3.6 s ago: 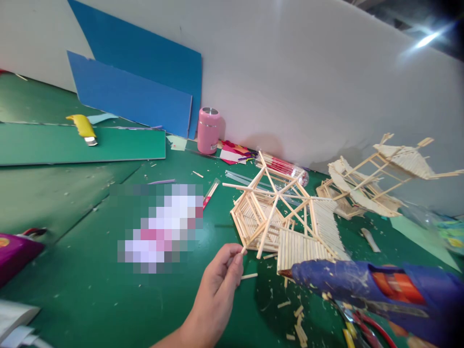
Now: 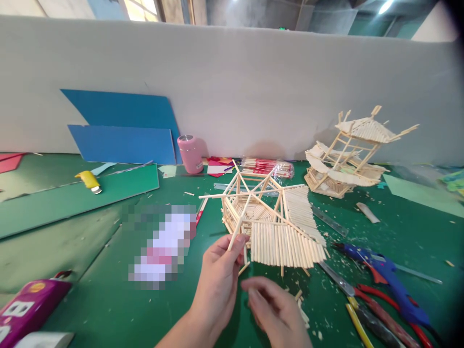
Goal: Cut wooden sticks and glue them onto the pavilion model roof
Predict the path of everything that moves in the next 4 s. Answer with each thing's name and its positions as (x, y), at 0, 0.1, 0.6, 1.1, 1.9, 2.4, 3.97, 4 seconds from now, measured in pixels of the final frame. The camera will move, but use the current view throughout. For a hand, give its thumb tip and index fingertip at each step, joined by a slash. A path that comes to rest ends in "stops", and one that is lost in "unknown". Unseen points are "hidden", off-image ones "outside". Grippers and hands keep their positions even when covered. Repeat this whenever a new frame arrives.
short wooden stick: (245, 254) (244, 256) (247, 247) (249, 245) stops
left hand: (246, 235)/(248, 247) (245, 235)/(247, 245) (247, 234)/(246, 251) (249, 230)/(247, 243) (251, 231)/(251, 239) (251, 230)/(252, 237) (251, 230)/(249, 240) (252, 230)/(249, 240)

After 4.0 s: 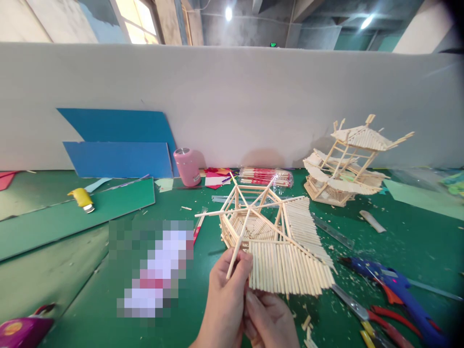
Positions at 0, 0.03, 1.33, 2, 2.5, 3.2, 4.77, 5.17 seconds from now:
wooden stick: (242, 310) (242, 310) (242, 310) (242, 310) (242, 310) (247, 305) (156, 293) (187, 294)
left hand: (252, 252)/(250, 263) (252, 252)/(250, 263) (254, 255)/(252, 265) (253, 255)/(251, 267) (225, 311)/(226, 319) (231, 306)/(235, 309) (172, 278)/(179, 290) (225, 256)/(229, 268)

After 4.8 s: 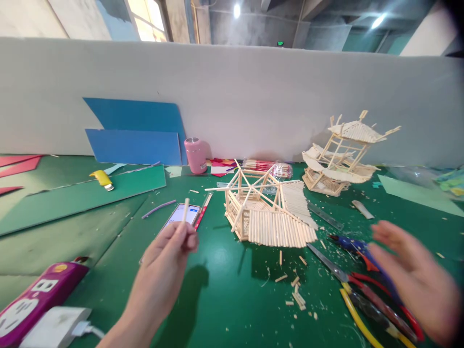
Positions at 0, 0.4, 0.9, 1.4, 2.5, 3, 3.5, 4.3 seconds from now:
wooden stick: (185, 215) (204, 225) (223, 235) (260, 289) (244, 267) (249, 266) (251, 249) (251, 235)
left hand: (189, 223)/(194, 234) (228, 220)/(232, 229) (228, 242)/(235, 254) (256, 287)/(260, 317) (246, 266)/(246, 286) (252, 264)/(254, 281) (254, 248)/(253, 260) (255, 226)/(253, 239)
right hand: (355, 247)/(356, 225) (281, 236)/(272, 229) (282, 260)/(275, 260) (262, 274)/(263, 297) (299, 268)/(307, 300) unknown

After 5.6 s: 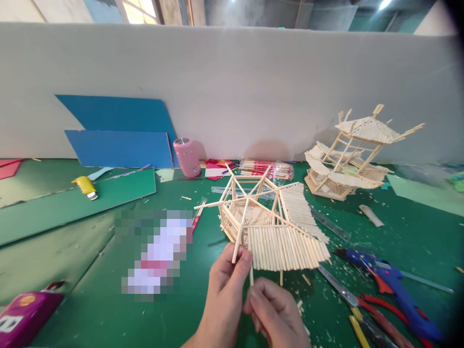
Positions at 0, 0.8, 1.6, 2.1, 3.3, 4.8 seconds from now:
wooden stick: (251, 263) (252, 262) (252, 259) (252, 258) (257, 292) (279, 287)
left hand: (249, 251)/(249, 264) (252, 255)/(251, 272) (255, 270)/(259, 282) (256, 268)/(262, 280) (260, 313)/(271, 319) (277, 303)/(285, 322)
right hand: (252, 289)/(249, 318) (254, 289)/(249, 316) (252, 288)/(249, 315) (252, 288)/(249, 316) (352, 310)/(344, 300) outside/(384, 314)

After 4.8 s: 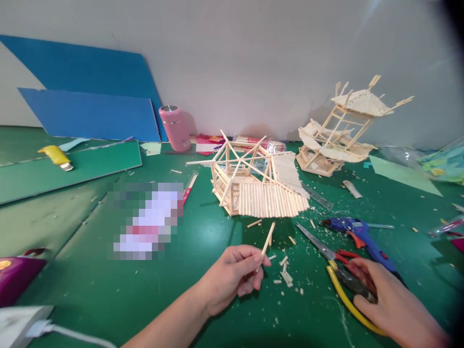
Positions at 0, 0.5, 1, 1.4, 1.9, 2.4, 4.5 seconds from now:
scissors with red and yellow handles: (336, 261) (324, 276) (305, 298) (301, 294) hidden hidden hidden
wooden stick: (267, 243) (265, 240) (274, 251) (276, 255) (277, 261) (280, 264) (285, 263)
left hand: (265, 255)/(271, 269) (261, 253)/(266, 266) (265, 262)/(272, 278) (264, 263)/(272, 279) (266, 269)/(276, 282) (267, 266)/(273, 279) (281, 273)/(283, 294)

